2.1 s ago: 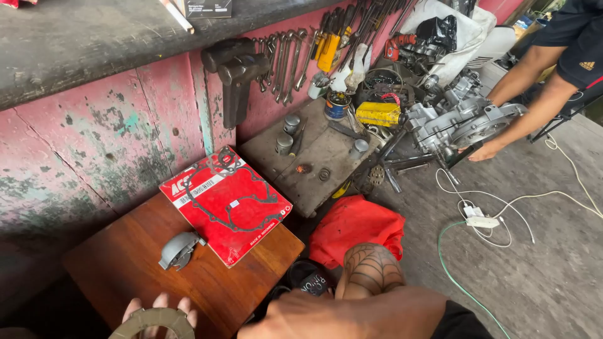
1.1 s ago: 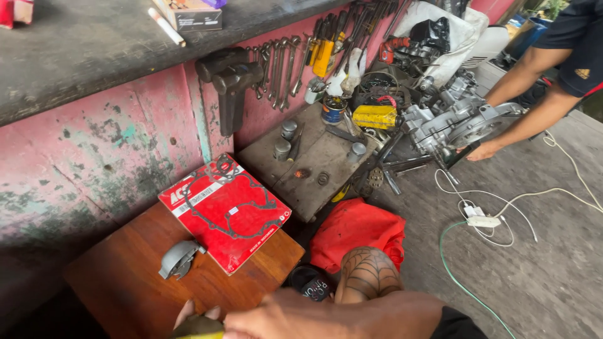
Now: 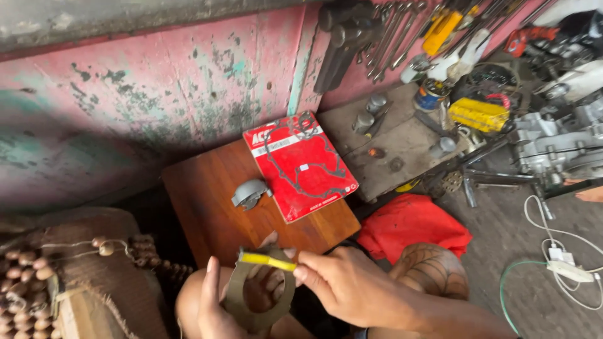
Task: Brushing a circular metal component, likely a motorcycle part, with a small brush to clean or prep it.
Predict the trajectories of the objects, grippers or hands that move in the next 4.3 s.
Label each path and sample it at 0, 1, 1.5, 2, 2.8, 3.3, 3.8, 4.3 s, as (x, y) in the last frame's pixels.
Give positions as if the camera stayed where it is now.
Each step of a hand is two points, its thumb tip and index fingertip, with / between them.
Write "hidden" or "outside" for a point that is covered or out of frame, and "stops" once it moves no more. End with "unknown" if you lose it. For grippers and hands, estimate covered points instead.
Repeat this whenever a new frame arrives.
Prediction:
small yellow-handled brush: (269, 261) (270, 271) (268, 290) (266, 306) (266, 307) (272, 312) (276, 306) (276, 302)
left hand: (214, 253)/(274, 232) (234, 262)/(276, 240) (240, 261)/(281, 240) (243, 261)/(280, 241) (241, 262)/(283, 242) (245, 266)/(285, 246) stops
right hand: (283, 306)/(299, 306) (295, 279)/(298, 289) (295, 292)/(310, 295) (295, 309)/(303, 307) (294, 310)/(304, 307) (299, 312)/(303, 309) (303, 306)/(300, 299) (301, 307)/(321, 301)

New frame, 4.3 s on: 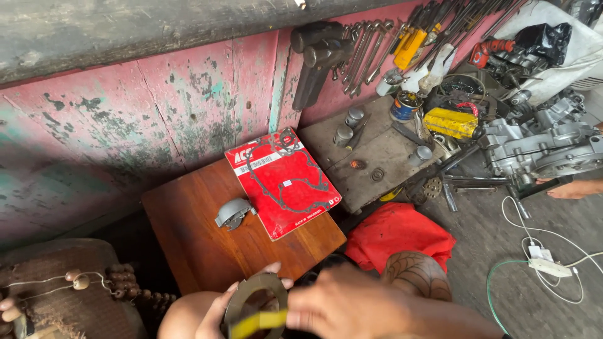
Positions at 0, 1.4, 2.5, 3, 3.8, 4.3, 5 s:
ring-shaped clutch friction plate: (255, 309) (254, 307) (243, 297) (232, 291) (217, 295) (203, 293) (230, 295)
small yellow-handled brush: (261, 321) (259, 303) (250, 305) (256, 284) (247, 283) (249, 281) (250, 275)
left hand: (232, 286)/(273, 266) (231, 285)/(272, 267) (201, 282)/(254, 259) (192, 280)/(237, 255) (205, 292)/(211, 259) (184, 282)/(196, 256) (186, 292)/(230, 257)
right hand: (286, 324)/(307, 315) (286, 305)/(292, 316) (280, 310)/(291, 310) (284, 289)/(304, 297) (276, 288)/(304, 300) (275, 286)/(304, 299) (280, 279)/(273, 297)

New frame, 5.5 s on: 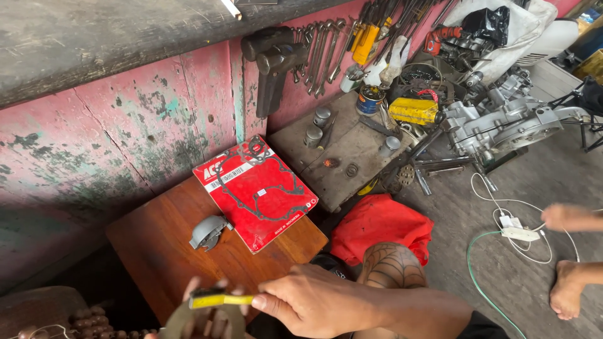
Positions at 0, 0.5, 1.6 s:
ring-shaped clutch friction plate: (204, 322) (190, 323) (185, 338)
left hand: (177, 318)/(194, 283) (137, 334)/(184, 278) outside/(177, 285)
right hand: (252, 301)/(285, 310) (253, 305)/(287, 311) (250, 314)/(282, 321)

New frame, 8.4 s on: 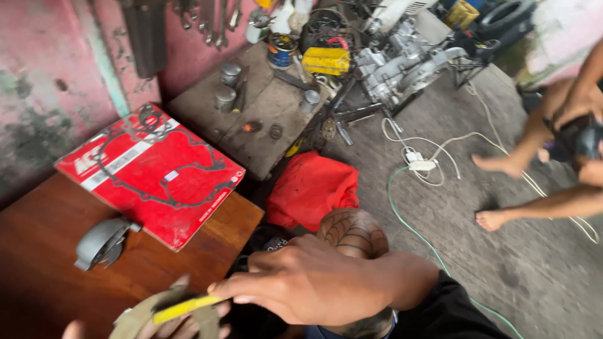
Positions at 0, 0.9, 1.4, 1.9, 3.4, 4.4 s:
ring-shaped clutch friction plate: hidden hidden (353, 309) (492, 323) (489, 232) (477, 217)
small yellow-handled brush: (188, 306) (258, 329) (394, 283) (515, 312) (522, 234) (516, 213)
right hand: (243, 306)/(210, 292) (310, 335)/(276, 319) (433, 313)/(413, 284) outside/(549, 323) (548, 265)/(538, 245) (536, 241)/(528, 224)

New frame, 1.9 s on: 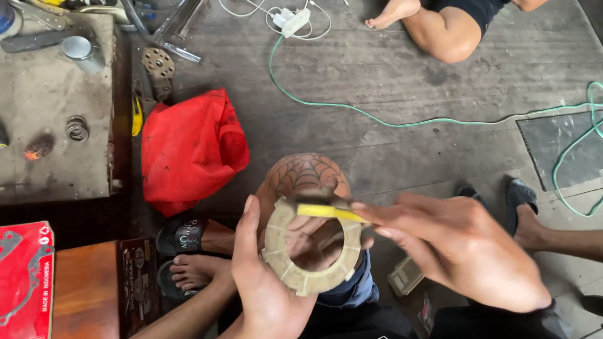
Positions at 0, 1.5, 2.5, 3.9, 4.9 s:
ring-shaped clutch friction plate: (312, 243) (304, 108) (289, 95) (268, 87) (257, 82)
small yellow-handled brush: (332, 212) (337, 86) (318, 62) (294, 110) (300, 101)
left hand: (253, 198)/(335, 192) (278, 68)/(325, 78) (262, 50)/(311, 61) (238, 66)/(278, 57) (223, 53)/(270, 53)
right hand: (390, 236)/(364, 205) (373, 110)/(357, 89) (350, 86)/(337, 66) (333, 119)/(312, 103) (333, 113)/(315, 99)

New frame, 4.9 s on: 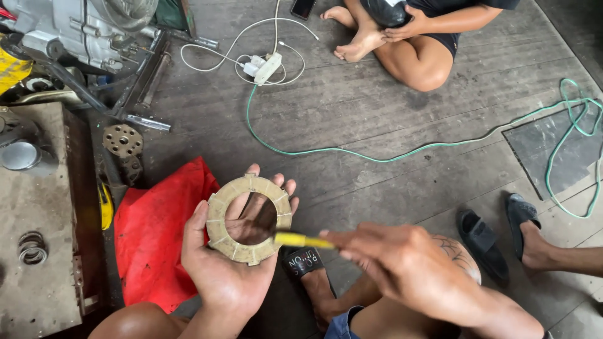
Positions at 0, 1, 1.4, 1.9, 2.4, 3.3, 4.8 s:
small yellow-handled brush: (305, 241) (304, 240) (295, 256) (293, 255) (296, 252) (306, 229) (307, 241)
left hand: (202, 203)/(257, 171) (204, 203)/(255, 170) (203, 203)/(255, 171) (206, 204)/(257, 172) (207, 203)/(258, 172) (207, 202)/(259, 170) (219, 201)/(268, 174)
right hand: (348, 256)/(322, 236) (341, 260)/(317, 239) (342, 266)/(315, 245) (340, 262)/(312, 243) (342, 262)/(316, 239) (343, 253)/(320, 231) (352, 255)/(330, 237)

